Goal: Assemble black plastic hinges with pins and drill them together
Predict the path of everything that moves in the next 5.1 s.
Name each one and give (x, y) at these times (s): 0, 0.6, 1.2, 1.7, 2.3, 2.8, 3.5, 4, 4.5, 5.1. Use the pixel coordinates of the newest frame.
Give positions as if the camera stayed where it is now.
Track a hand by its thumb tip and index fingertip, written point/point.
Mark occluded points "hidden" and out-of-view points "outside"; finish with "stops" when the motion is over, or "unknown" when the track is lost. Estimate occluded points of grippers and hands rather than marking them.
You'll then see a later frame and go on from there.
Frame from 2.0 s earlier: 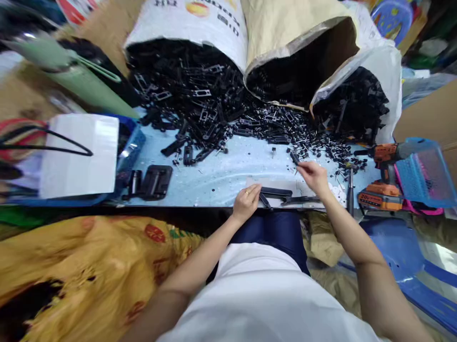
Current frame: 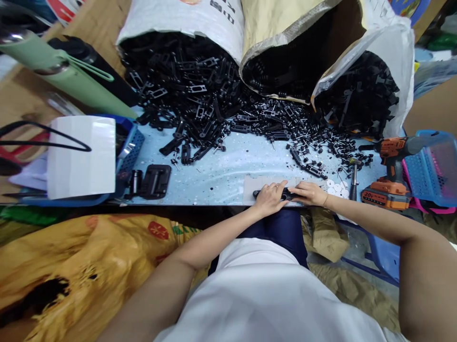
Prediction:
black plastic hinge: (286, 194) (287, 197) (290, 238) (258, 148) (256, 152) stops
black plastic hinge: hidden hidden hidden hidden (294, 129) (274, 189) (279, 184) (275, 181) (275, 191) (269, 191)
short black hinge link: hidden hidden hidden hidden hidden (256, 181) (270, 184) (267, 177) hidden hidden
left hand: (285, 201)/(284, 183) (281, 196)/(271, 195) (268, 240)/(290, 210) (272, 151)/(265, 139) (203, 132)/(202, 130) (251, 181)/(257, 179) (269, 188)/(275, 180) (266, 180)/(269, 172) (265, 191)/(275, 187) (273, 192)/(277, 187)
right hand: (292, 201)/(285, 192) (294, 207)/(304, 200) (264, 197)/(260, 183) (274, 92)/(282, 94) (290, 133)/(285, 132) (275, 195)/(274, 181) (280, 192)/(273, 175) (271, 187)/(268, 170) unknown

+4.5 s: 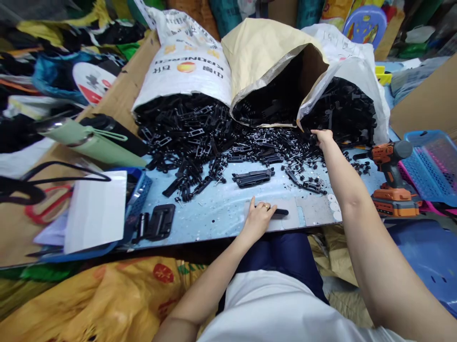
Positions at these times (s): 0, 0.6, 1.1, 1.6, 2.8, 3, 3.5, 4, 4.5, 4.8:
black plastic hinge: (276, 212) (270, 213) (276, 220) (277, 218) (275, 213) (277, 213) (276, 213) (286, 212) stops
left hand: (266, 213)/(276, 208) (274, 213)/(277, 208) (279, 227)/(275, 213) (282, 228)/(277, 215) (257, 210)/(256, 209) (259, 210)/(259, 208) (259, 211)/(264, 207) (291, 224)/(291, 207) (287, 218)/(284, 204) (287, 219)/(285, 205)

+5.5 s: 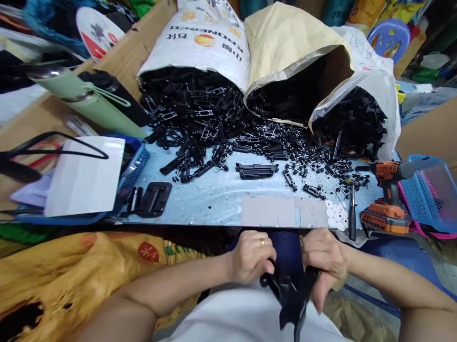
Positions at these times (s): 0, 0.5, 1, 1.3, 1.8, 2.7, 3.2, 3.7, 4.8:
black plastic hinge: (291, 294) (275, 213) (261, 162) (255, 161) stops
black plastic hinge: hidden hidden hidden hidden hidden (279, 200) (274, 198) (278, 211) (275, 208)
short black hinge link: hidden hidden hidden hidden (259, 193) (252, 195) (263, 201) (266, 207) (262, 206)
left hand: (272, 269)/(274, 266) (270, 225)/(273, 196) (254, 148)/(245, 137) (230, 119)/(228, 121) (250, 200)/(252, 200) (252, 200)/(255, 188) (266, 204)/(267, 193) (270, 208)/(272, 198) (265, 205)/(265, 190)
right hand: (313, 320)/(306, 271) (270, 179)/(267, 170) (308, 116)/(307, 113) (306, 120)/(309, 120) (306, 128)/(308, 132) (287, 207)/(289, 185) (274, 200)/(272, 191) (278, 201)/(272, 190) (289, 174)/(287, 165)

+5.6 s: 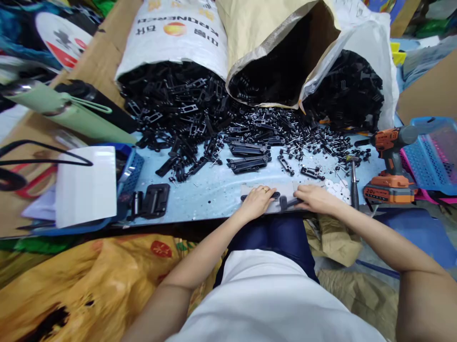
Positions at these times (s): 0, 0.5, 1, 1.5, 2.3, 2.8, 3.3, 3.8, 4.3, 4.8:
black plastic hinge: (266, 196) (276, 202) (274, 204) (277, 198) (271, 197) (272, 199) (271, 198) (270, 199) (271, 199) (281, 196)
long black hinge arm: (289, 202) (287, 206) (282, 205) (295, 202) (292, 202) (291, 201) (304, 198) stops
left hand: (271, 200)/(275, 191) (282, 211)/(276, 195) (279, 211)/(274, 199) (284, 152)/(287, 153) (249, 190)/(252, 194) (252, 192)/(256, 194) (260, 203)/(254, 207) (262, 203)/(260, 207) (259, 199)/(257, 202) (271, 197)/(280, 191)
right hand: (293, 204)/(296, 198) (286, 209)/(290, 204) (284, 204)/(287, 202) (296, 190)/(299, 188) (289, 195)/(285, 196) (288, 198)/(283, 196) (260, 204)/(253, 193) (257, 202)/(250, 193) (285, 192)/(281, 181) (349, 182)/(349, 180)

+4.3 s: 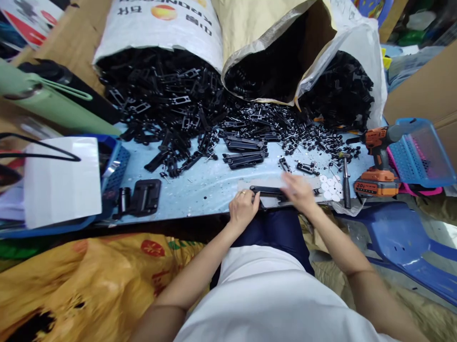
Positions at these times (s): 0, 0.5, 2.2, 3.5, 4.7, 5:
black plastic hinge: (270, 193) (279, 190) (302, 246) (246, 144) stops
black plastic hinge: hidden hidden hidden (267, 159) (273, 182) (273, 182)
left hand: (258, 194)/(256, 196) (270, 192)/(278, 186) (271, 260)/(297, 227) (204, 149)/(198, 149) (266, 187)/(270, 177) (265, 185)/(268, 170)
right hand: (284, 186)/(280, 176) (343, 177)/(342, 175) (289, 219)/(267, 202) (264, 170)/(261, 158) (276, 186)/(267, 170) (272, 187)/(267, 167)

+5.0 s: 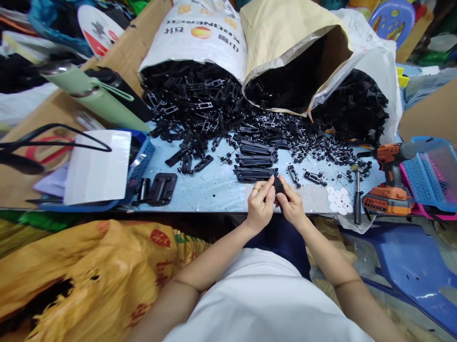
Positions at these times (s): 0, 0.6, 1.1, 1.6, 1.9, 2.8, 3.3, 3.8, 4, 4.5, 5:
black plastic hinge: (278, 187) (267, 200) (267, 201) (270, 203) (278, 206) (277, 202) (276, 202) (274, 201) (274, 199) (283, 204) (277, 202)
long black hinge arm: hidden hidden (325, 136) (294, 209) (290, 211) (296, 207) (305, 207) hidden hidden hidden hidden
left hand: (271, 189)/(275, 175) (257, 202)/(254, 185) (279, 198)/(274, 177) (287, 196)/(283, 184) (285, 223)/(280, 201) (294, 166)/(298, 164) (274, 173)/(273, 172) (256, 195)/(259, 194) (258, 196)/(259, 193) (284, 213)/(284, 197) (280, 215)/(278, 212)
right hand: (277, 192)/(275, 172) (308, 134)/(309, 130) (325, 149)/(325, 146) (295, 214)/(295, 208) (287, 216)/(292, 212) (295, 211)/(297, 206) (335, 169)/(331, 172) (290, 197)/(287, 200) (289, 201)/(284, 200) (290, 210)/(285, 199) (289, 211)/(285, 199)

